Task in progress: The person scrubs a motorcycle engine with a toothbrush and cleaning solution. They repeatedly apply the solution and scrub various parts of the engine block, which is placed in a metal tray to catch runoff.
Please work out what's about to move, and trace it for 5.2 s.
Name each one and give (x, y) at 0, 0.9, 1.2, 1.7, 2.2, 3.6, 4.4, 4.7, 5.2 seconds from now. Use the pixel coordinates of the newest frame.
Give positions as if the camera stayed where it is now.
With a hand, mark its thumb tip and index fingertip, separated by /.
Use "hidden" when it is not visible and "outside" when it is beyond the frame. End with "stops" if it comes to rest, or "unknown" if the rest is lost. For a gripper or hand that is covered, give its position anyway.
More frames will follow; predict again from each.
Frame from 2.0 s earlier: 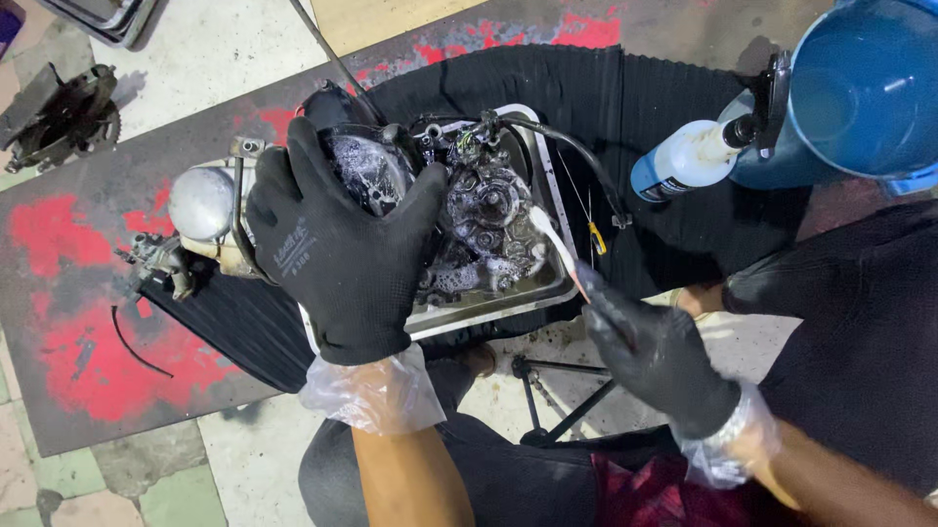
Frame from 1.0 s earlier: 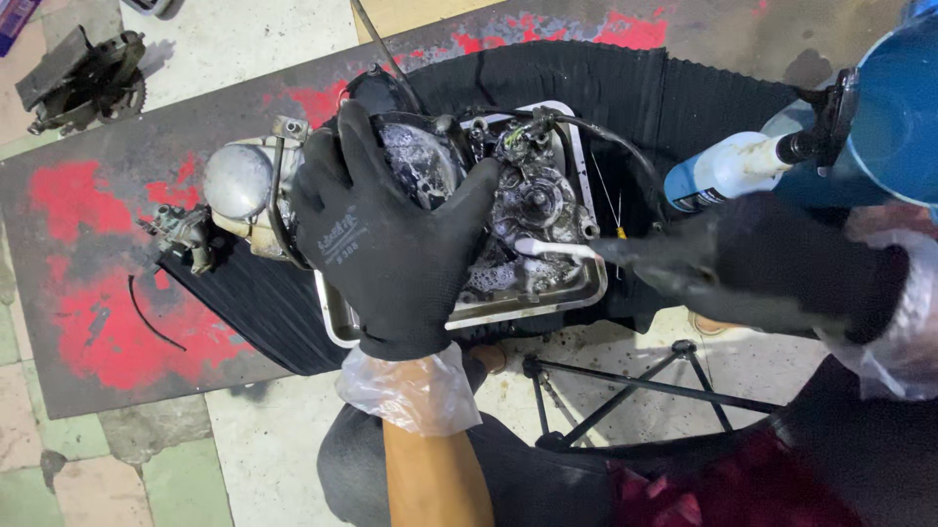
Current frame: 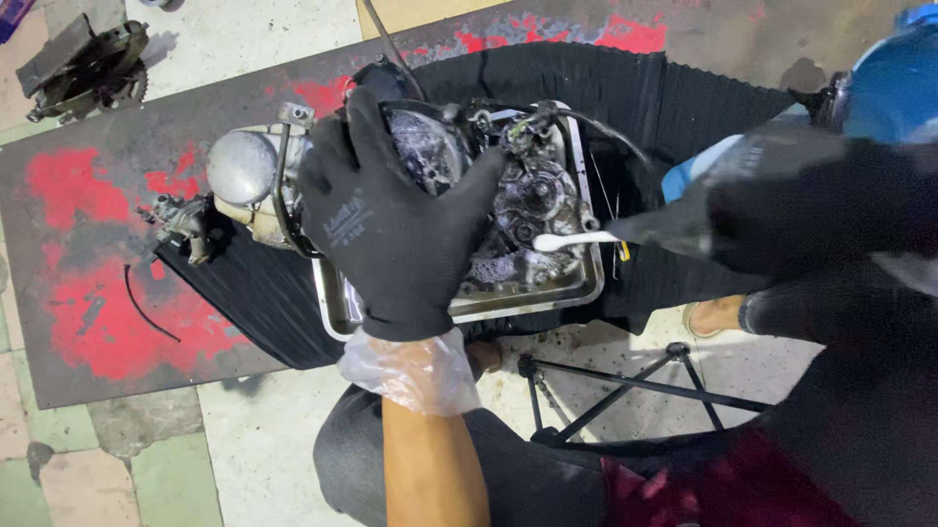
white and orange toothbrush: (613, 236) (606, 266) (607, 249) (626, 261) (589, 217) (590, 188) (602, 207) (575, 168) (573, 166)
right hand: (747, 302)/(733, 222) (699, 313)/(644, 275) (685, 296)/(642, 262) (668, 320)/(638, 263) (609, 267)/(604, 217) (602, 227)/(598, 176) (630, 250)/(603, 195) (614, 214)/(595, 187) (630, 215)/(601, 186)

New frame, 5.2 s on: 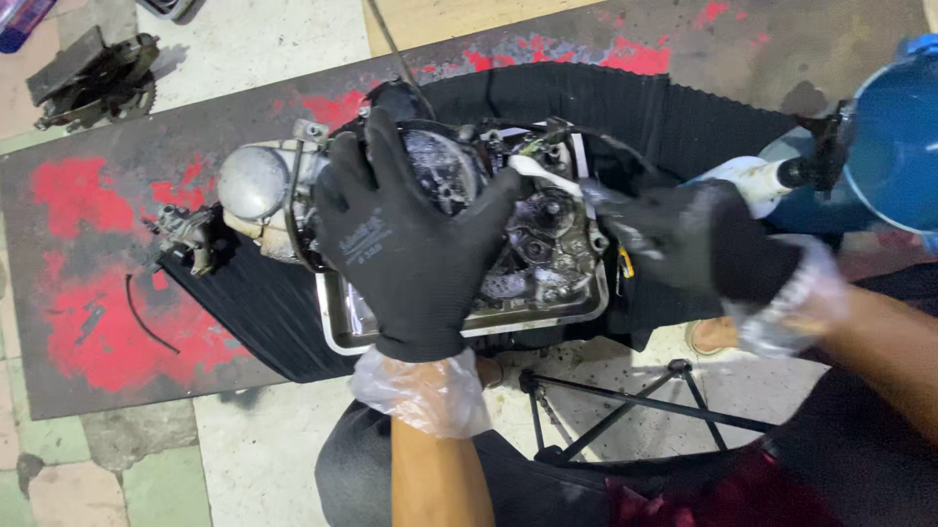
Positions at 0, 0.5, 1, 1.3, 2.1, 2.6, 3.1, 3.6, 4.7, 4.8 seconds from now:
white and orange toothbrush: (580, 190) (601, 191) (589, 201) (584, 206) (581, 170) (573, 283) (567, 268) (593, 287) (636, 302) (617, 302)
right hand: (637, 239)/(608, 210) (649, 240)/(618, 213) (638, 242)/(611, 217) (636, 245)/(610, 220) (671, 170)/(644, 144) (618, 326)/(579, 264) (610, 317)/(579, 262) (633, 328)/(590, 265) (685, 349)/(643, 299) (665, 349)/(629, 309)

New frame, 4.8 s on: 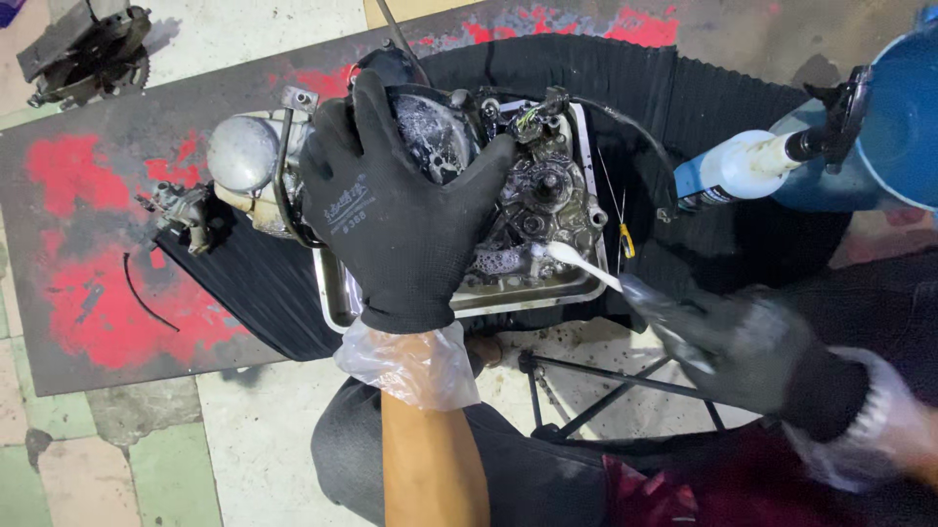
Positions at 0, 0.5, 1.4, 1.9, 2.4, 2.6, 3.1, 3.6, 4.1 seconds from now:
white and orange toothbrush: (617, 284) (605, 285) (591, 283) (604, 298) (611, 288) (616, 257) (628, 235) (630, 220) (630, 220)
left hand: (511, 142)/(361, 75) (510, 144)/(364, 72) (506, 141)/(360, 72) (504, 140)/(353, 69) (499, 144)/(357, 72) (500, 143)/(369, 74) (497, 161)/(377, 73) (516, 164)/(390, 67) (513, 165)/(388, 68)
right hand: (666, 333)/(628, 292) (665, 342)/(618, 291) (645, 349)/(617, 298) (626, 345)/(612, 295) (636, 321)/(615, 293) (665, 278)/(630, 262) (657, 228)/(641, 199) (656, 213)/(638, 189) (650, 213)/(635, 196)

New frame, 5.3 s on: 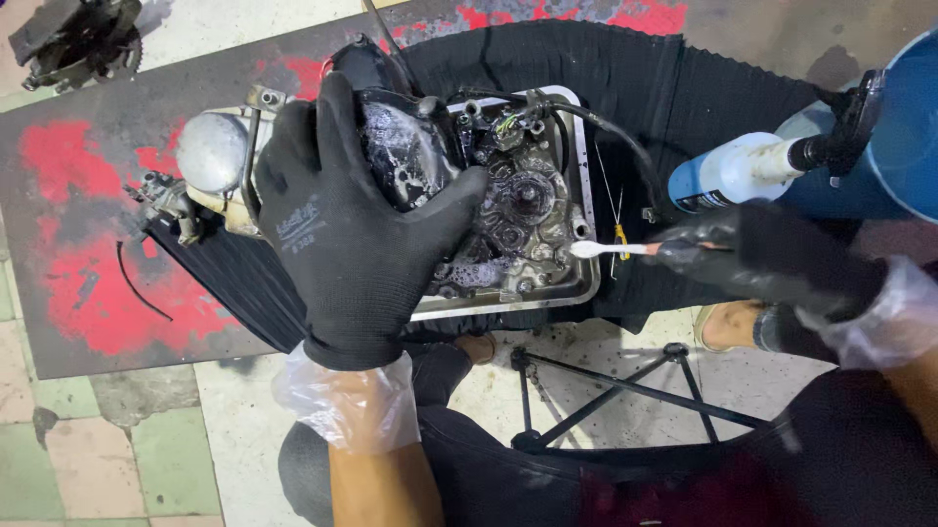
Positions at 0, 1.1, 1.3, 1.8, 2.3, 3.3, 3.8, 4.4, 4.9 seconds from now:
white and orange toothbrush: (642, 249) (616, 248) (633, 255) (583, 273) (577, 276) (562, 226) (548, 225) (605, 206) (556, 313)
motorcycle engine: (399, 180) (394, 175) (391, 170) (391, 156) (389, 162) (390, 170) (383, 167) (384, 159) (376, 175)
left hand: (480, 177)/(328, 88) (470, 178)/(327, 79) (470, 176)/(314, 84) (486, 164)/(312, 68) (480, 161)/(304, 64) (476, 167)/(304, 76) (479, 167)/(307, 78) (480, 157)/(301, 74) (358, 249)/(265, 222)
right hand: (649, 264)/(639, 250) (641, 267)/(635, 256) (672, 300)/(642, 264) (607, 321)/(562, 263) (625, 323)/(589, 261) (675, 250)/(648, 229) (634, 252)/(613, 230) (698, 237)/(658, 210) (619, 369)/(577, 286)

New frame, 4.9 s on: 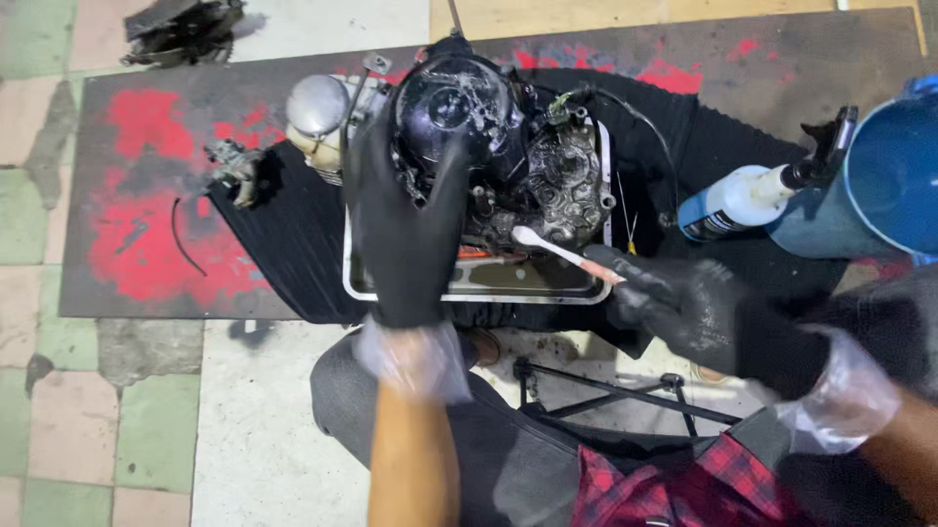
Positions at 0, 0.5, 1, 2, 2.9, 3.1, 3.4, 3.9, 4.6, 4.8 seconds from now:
white and orange toothbrush: (577, 261) (498, 289) (476, 270) (480, 259) (489, 254) (490, 253) (511, 251) (483, 263) (490, 261) (495, 261)
spray bottle of blue cleaner: (743, 198) (743, 198) (743, 198) (743, 198) (743, 198) (743, 198) (743, 198) (732, 193) (697, 353) (703, 349)
left hand: (463, 156)/(403, 129) (500, 319)/(504, 313) (478, 304)/(459, 266) (499, 328)/(492, 262) (513, 321)/(492, 260) (509, 319)/(497, 254) (516, 327)/(509, 268) (494, 324)/(478, 272) (503, 320)/(480, 265) (506, 327)/(483, 268)
right hand: (623, 306)/(595, 242) (604, 322)/(589, 252) (575, 265)/(563, 199) (577, 262)/(556, 207) (574, 258)/(557, 200) (573, 257)/(556, 198) (652, 248)/(654, 210) (762, 159)/(800, 130) (580, 266)/(572, 249) (581, 263)/(568, 239)

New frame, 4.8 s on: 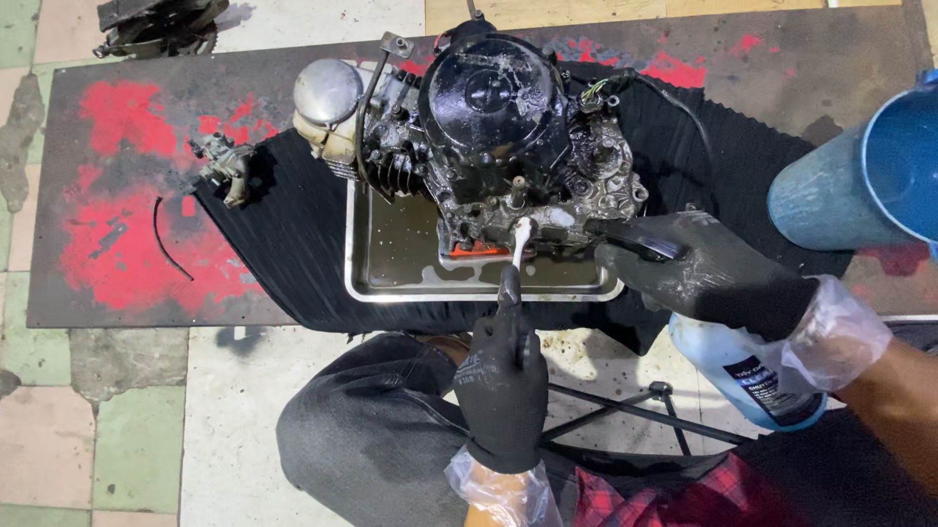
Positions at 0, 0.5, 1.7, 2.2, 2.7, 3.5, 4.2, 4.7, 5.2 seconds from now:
white and orange toothbrush: (516, 265) (533, 265) (567, 273) (573, 284) (572, 273) (578, 276) (571, 254) (558, 248) (557, 275)
spray bottle of blue cleaner: (739, 362) (719, 346) (695, 342) (698, 353) (695, 351) (685, 344) (691, 340) (679, 334) (690, 337)
left hand: (526, 334)/(505, 272) (526, 325)/(527, 271) (566, 341)/(560, 277) (587, 334)/(569, 284) (587, 322)/(566, 275) (589, 334)/(576, 283) (529, 319)/(560, 263) (547, 320)/(554, 263) (556, 327)/(554, 277)
right hand: (609, 269)/(592, 243) (655, 274)/(643, 248) (634, 293)/(622, 266) (644, 305)/(641, 278) (639, 298)/(630, 278) (639, 292)/(630, 262) (649, 287)/(639, 262) (632, 288)/(625, 264) (637, 281)/(631, 258)

